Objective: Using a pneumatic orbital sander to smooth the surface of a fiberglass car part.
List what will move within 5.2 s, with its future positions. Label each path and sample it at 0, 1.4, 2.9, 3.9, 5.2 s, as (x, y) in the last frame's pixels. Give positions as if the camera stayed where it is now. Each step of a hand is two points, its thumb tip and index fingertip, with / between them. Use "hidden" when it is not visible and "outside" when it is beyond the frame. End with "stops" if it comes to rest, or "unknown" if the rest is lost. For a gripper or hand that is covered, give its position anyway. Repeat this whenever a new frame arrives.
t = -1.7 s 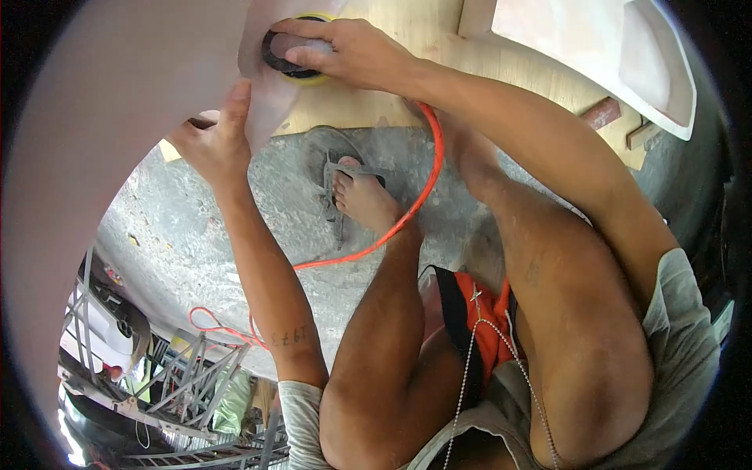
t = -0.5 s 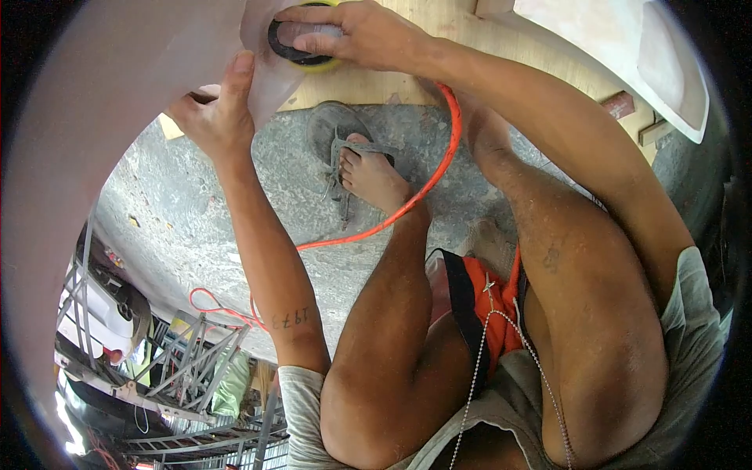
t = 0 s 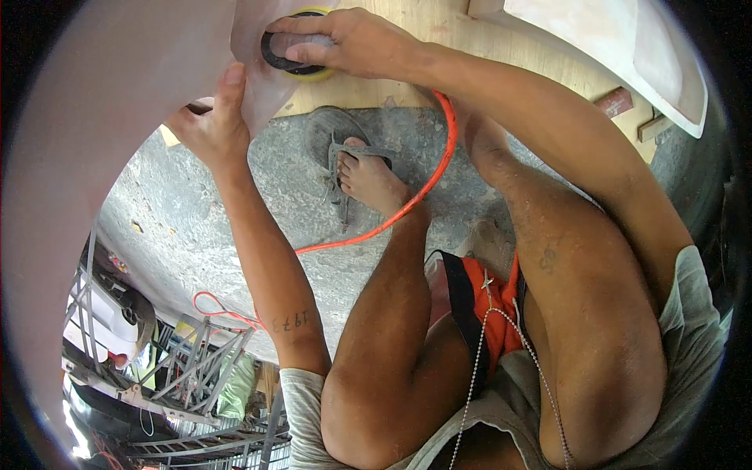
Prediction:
black and yellow pneumatic orbital sander with orange hose: (298, 46) (288, 48) outside (303, 33) outside
left hand: (243, 60)/(182, 55) (243, 63)/(179, 57) (246, 63)/(207, 63) (245, 65)/(202, 62) (248, 58)/(199, 60)
right hand: (288, 57)/(275, 32) (277, 59)/(263, 36) outside (293, 41)/(282, 15) outside

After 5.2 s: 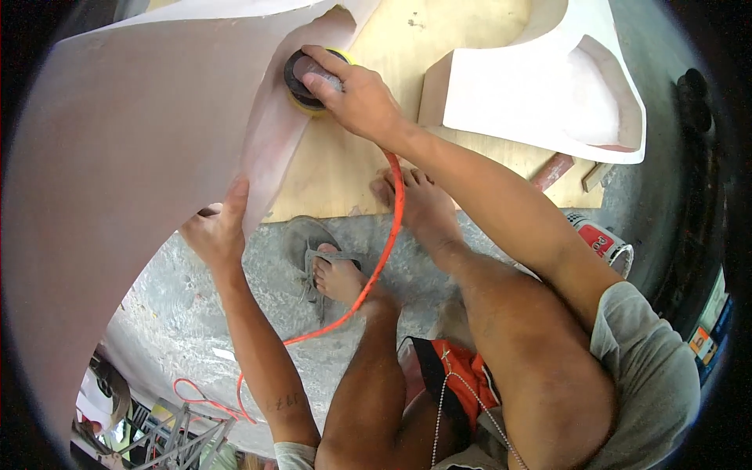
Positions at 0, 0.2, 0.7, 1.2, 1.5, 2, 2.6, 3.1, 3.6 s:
black and yellow pneumatic orbital sander with orange hose: (317, 79) (322, 70) (324, 65) (294, 123) (284, 146) (310, 107) (320, 94) (321, 73) (324, 61)
right hand: (307, 80)/(309, 53) (311, 70)/(314, 45) (315, 67)/(318, 42) (285, 129)/(281, 98) (276, 156)/(268, 126) (304, 110)/(302, 78) (308, 105)/(308, 73) (310, 77)/(314, 49) (310, 62)/(316, 35)

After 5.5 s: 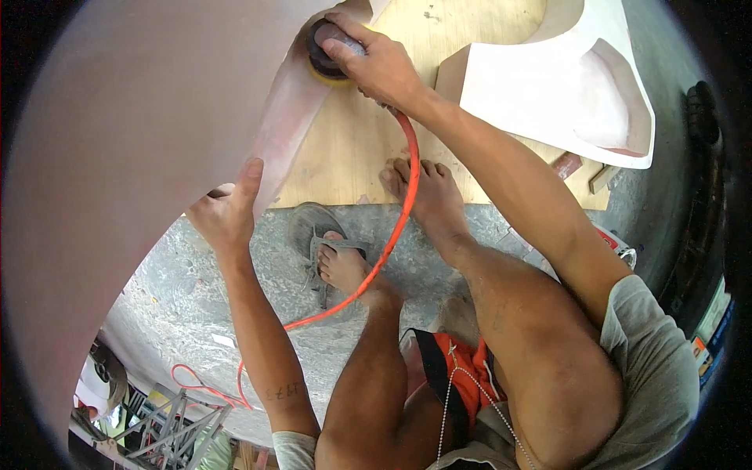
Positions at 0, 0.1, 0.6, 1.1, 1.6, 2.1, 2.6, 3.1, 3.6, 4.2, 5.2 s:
black and yellow pneumatic orbital sander with orange hose: (336, 48) (335, 48) (335, 85) (338, 48) (330, 108) (394, 123) (391, 124) (391, 124) (382, 116) (331, 119) (336, 87)
left hand: (256, 155)/(211, 147) (254, 155)/(210, 147) (252, 156)/(212, 149) (254, 154)/(209, 147) (258, 161)/(200, 150) (378, 128)/(343, 84) (365, 73)/(328, 44) (362, 77)/(331, 49) (341, 186)/(323, 155) (275, 168)/(173, 148) (257, 164)/(205, 152)
right hand: (330, 46)/(336, 25) (329, 49)/(334, 28) (326, 89)/(326, 58) (329, 46)/(336, 24) (327, 108)/(329, 72) (389, 147)/(402, 98) (387, 154)/(399, 97) (387, 153)/(401, 96) (387, 115)/(382, 105) (335, 111)/(329, 107) (333, 86)/(338, 72)

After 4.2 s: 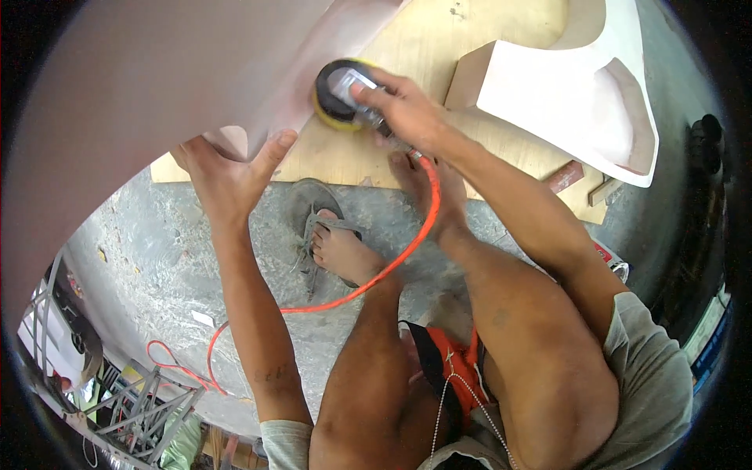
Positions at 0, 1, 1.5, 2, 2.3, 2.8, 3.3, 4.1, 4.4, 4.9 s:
black and yellow pneumatic orbital sander with orange hose: (348, 94) (357, 64) (358, 64) (328, 102) (358, 65) (327, 87) (313, 100) (301, 102) (292, 113) (338, 72)
left hand: (286, 132)/(184, 97) (267, 126)/(215, 108) (261, 131)/(206, 109) (259, 131)/(203, 110) (266, 130)/(212, 109) (277, 126)/(213, 104) (272, 125)/(210, 102) (251, 130)/(189, 106) (242, 134)/(183, 105) (245, 130)/(195, 111)
right hand: (354, 85)/(346, 83) (355, 61)/(359, 51) (356, 59)/(359, 52) (324, 102)/(330, 86) (351, 63)/(362, 58) (320, 88)/(328, 76) (307, 104)/(315, 91) (291, 111)/(301, 90) (278, 120)/(290, 96) (328, 75)/(342, 64)

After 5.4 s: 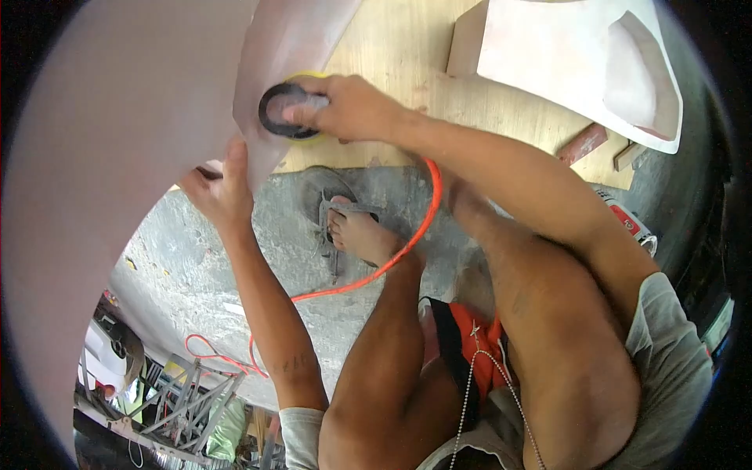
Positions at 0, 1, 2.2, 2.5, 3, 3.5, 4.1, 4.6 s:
black and yellow pneumatic orbital sander with orange hose: (294, 108) (304, 65) (339, 41) (327, 62) (349, 18) (346, 42) (329, 62) (320, 68)
left hand: (235, 134)/(179, 127) (243, 130)/(183, 126) (248, 134)/(197, 126) (248, 135)/(191, 127) (257, 130)/(197, 122) (262, 128)/(198, 122) (256, 131)/(187, 122) (253, 131)/(199, 124)
right hand: (284, 116)/(296, 90) (296, 69)/(316, 46) (332, 45)/(349, 22) (324, 64)/(338, 37) (348, 15)/outside (344, 42)/(363, 17) (327, 64)/(345, 38) (317, 75)/(331, 42)

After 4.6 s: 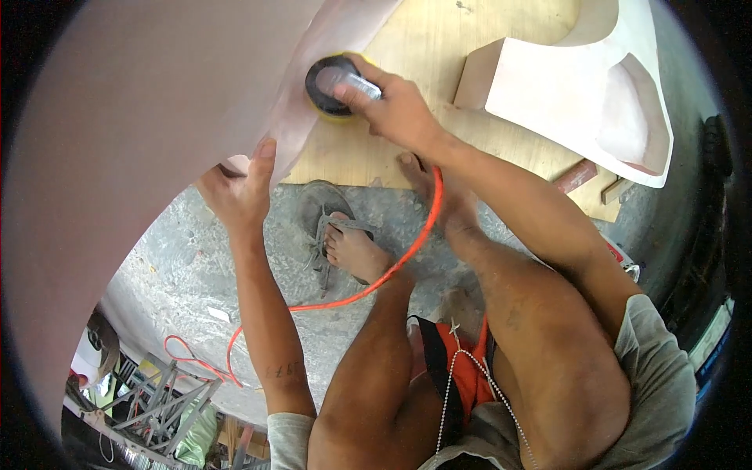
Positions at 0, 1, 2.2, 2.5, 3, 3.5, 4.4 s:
black and yellow pneumatic orbital sander with orange hose: (338, 86) (327, 82) (327, 84) (314, 112) (346, 57) (318, 102) (325, 73)
left hand: (271, 137)/(217, 122) (266, 139)/(210, 122) (262, 135)/(197, 119) (264, 137)/(204, 121) (269, 133)/(203, 118) (261, 145)/(205, 128) (214, 141)/(184, 128)
right hand: (336, 92)/(351, 62) (316, 91)/(331, 57) (318, 92)/(335, 59) (309, 117)/(321, 81) (342, 61)/(359, 41) (309, 112)/(321, 74) (311, 91)/(325, 59)

